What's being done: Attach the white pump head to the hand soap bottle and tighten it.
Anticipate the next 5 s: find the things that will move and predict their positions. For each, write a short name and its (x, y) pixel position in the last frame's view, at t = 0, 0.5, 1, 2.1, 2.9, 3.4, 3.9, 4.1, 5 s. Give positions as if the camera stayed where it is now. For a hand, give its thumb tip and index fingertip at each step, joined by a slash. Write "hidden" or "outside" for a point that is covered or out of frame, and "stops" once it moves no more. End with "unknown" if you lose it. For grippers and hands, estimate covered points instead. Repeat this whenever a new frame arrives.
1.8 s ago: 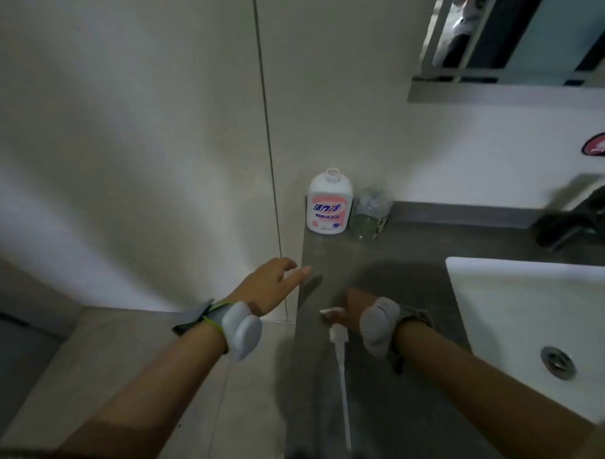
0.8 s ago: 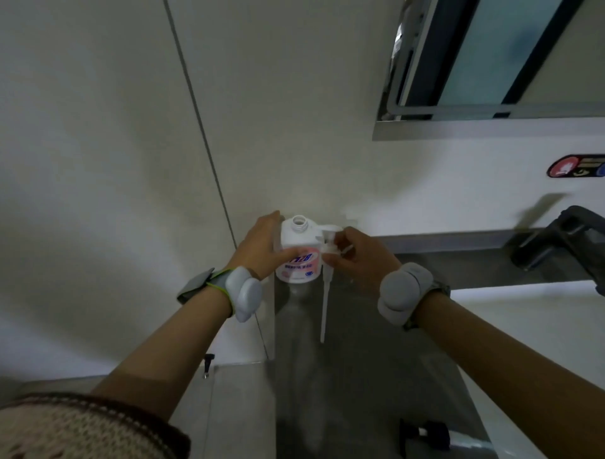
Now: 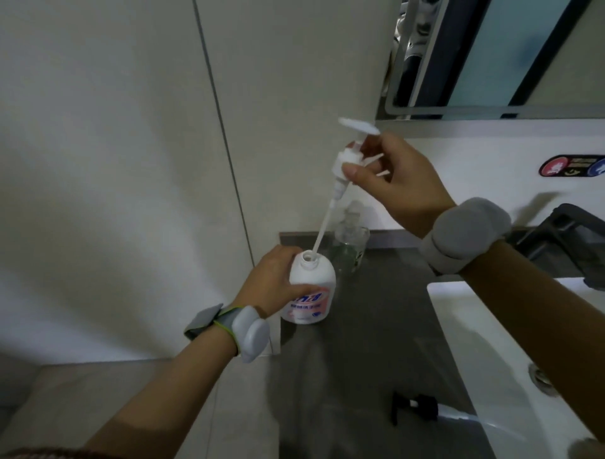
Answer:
white hand soap bottle: (310, 291) (321, 328) (323, 336) stops
white pump head: (346, 165) (322, 263) (325, 291) stops
left hand: (319, 288)/(308, 256) (333, 320)/(319, 289) (339, 330)/(326, 293) (338, 330)/(322, 295) (339, 330)/(321, 293) (340, 330)/(324, 297) (338, 327)/(320, 297) stops
right hand: (345, 161)/(348, 145) (316, 270)/(320, 248) (309, 309)/(320, 278) (325, 312)/(324, 292) (328, 316)/(326, 291) (327, 311)/(343, 307) (327, 321)/(327, 296) (323, 314)/(334, 295) (305, 299)/(315, 269)

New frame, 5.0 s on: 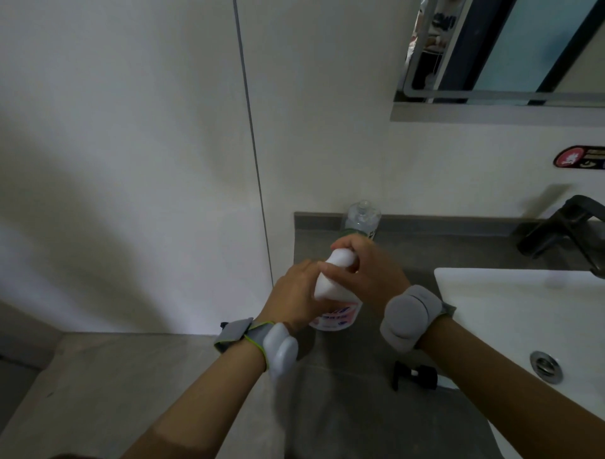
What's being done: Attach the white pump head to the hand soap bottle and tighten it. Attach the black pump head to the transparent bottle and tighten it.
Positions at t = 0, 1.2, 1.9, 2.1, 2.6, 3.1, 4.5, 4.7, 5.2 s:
white hand soap bottle: (336, 301) (337, 300) (323, 251) (319, 235) (319, 219) (320, 219) (322, 223) stops
white pump head: (341, 260) (341, 263) (324, 215) (319, 200) (322, 184) stops
transparent bottle: (361, 221) (361, 221) (361, 221) (361, 221) (361, 221) (361, 221) (356, 315) stops
black pump head: (424, 377) (424, 377) (424, 377) (424, 377) (424, 377) (424, 377) (424, 377) (424, 377) (427, 352)
left hand: (348, 297)/(330, 270) (346, 297)/(337, 267) (327, 249)/(322, 219) (321, 233)/(316, 205) (324, 217)/(322, 191) (323, 217)/(318, 188) (361, 348)/(337, 290) (371, 347)/(349, 283) (371, 342)/(349, 283)
right hand: (319, 264)/(329, 240) (350, 256)/(346, 233) (366, 245)/(361, 234) (363, 240)/(359, 231) (361, 241)/(356, 234) (358, 233)/(361, 220) (353, 336)/(367, 283) (394, 323)/(399, 301) (422, 358)/(416, 340)

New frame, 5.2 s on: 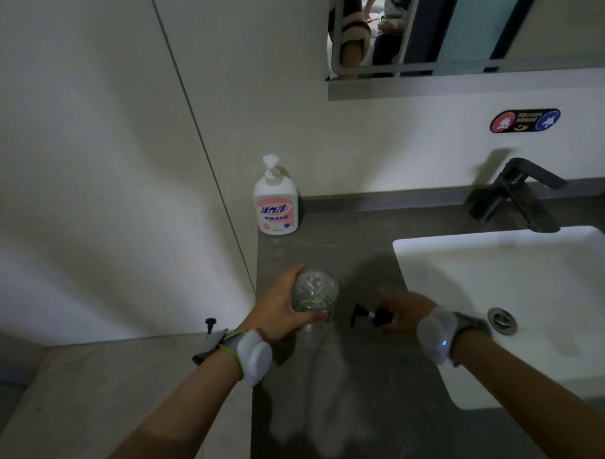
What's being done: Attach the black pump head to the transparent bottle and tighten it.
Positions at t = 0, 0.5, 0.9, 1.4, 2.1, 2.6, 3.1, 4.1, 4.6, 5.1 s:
black pump head: (380, 316) (322, 210) (314, 260) (313, 271) (315, 268) (315, 266) (318, 266) stops
left hand: (326, 312)/(305, 260) (327, 312)/(308, 263) (326, 308)/(323, 268) (327, 311)/(318, 267) (326, 304)/(321, 262) (325, 304)/(317, 262) (325, 305)/(314, 264) (324, 306)/(309, 263) (326, 300)/(315, 264) (327, 301)/(316, 265)
right hand: (377, 322)/(373, 307) (316, 228)/(317, 204) (311, 275)/(311, 250) (303, 286)/(315, 271) (312, 282)/(317, 267) (309, 279)/(310, 264) (307, 279)/(313, 262) (305, 281)/(312, 264) (304, 281)/(311, 266) (308, 282)/(315, 261)

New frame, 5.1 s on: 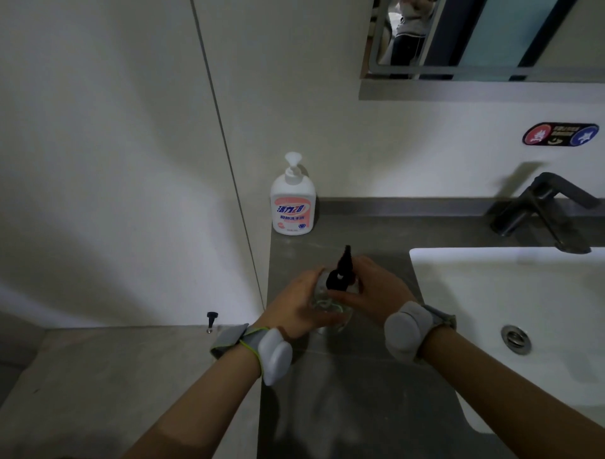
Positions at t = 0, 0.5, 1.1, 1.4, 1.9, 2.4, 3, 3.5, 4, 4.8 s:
transparent bottle: (333, 306) (333, 307) (334, 306) (334, 306) (334, 306) (335, 311) (340, 316) (343, 320) (343, 325) (344, 326)
black pump head: (340, 276) (341, 277) (341, 279) (339, 280) (340, 278) (344, 282) (351, 287) (352, 294) stops
left hand: (343, 309)/(332, 271) (342, 311)/(332, 269) (343, 313)/(337, 273) (345, 315)/(337, 273) (344, 313)/(335, 270) (345, 319)/(342, 273) (347, 325)/(337, 274) (348, 331)/(340, 279) (350, 331)/(348, 286) (348, 334)/(339, 283)
right hand: (326, 289)/(333, 266) (323, 291)/(332, 273) (339, 294)/(343, 279) (338, 293)/(343, 277) (337, 291)/(336, 270) (329, 296)/(332, 273) (333, 299)/(342, 286) (338, 307)/(346, 289) (338, 305)/(343, 284) (330, 301)/(346, 283)

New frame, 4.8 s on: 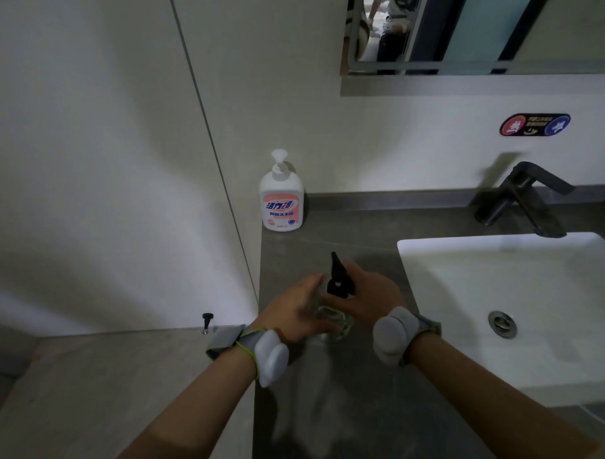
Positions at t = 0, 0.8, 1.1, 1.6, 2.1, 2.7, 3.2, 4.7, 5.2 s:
transparent bottle: (334, 315) (333, 314) (335, 314) (332, 316) (336, 317) (337, 318) (337, 316) (335, 296) (334, 251)
black pump head: (339, 282) (339, 282) (341, 282) (340, 284) (345, 288) (345, 288) (344, 289) (340, 278) (338, 230)
left hand: (337, 322)/(329, 274) (338, 321)/(328, 273) (337, 321)/(325, 270) (336, 324)/(328, 275) (339, 325)/(330, 279) (343, 326)/(334, 291) (343, 326)/(335, 289) (338, 312)/(325, 265) (325, 276)/(312, 236)
right hand: (319, 291)/(335, 274) (320, 296)/(331, 272) (319, 294)/(342, 297) (324, 299)/(332, 281) (328, 300)/(340, 281) (328, 297)/(338, 279) (332, 308)/(336, 275) (325, 308)/(335, 265) (329, 257)/(335, 220)

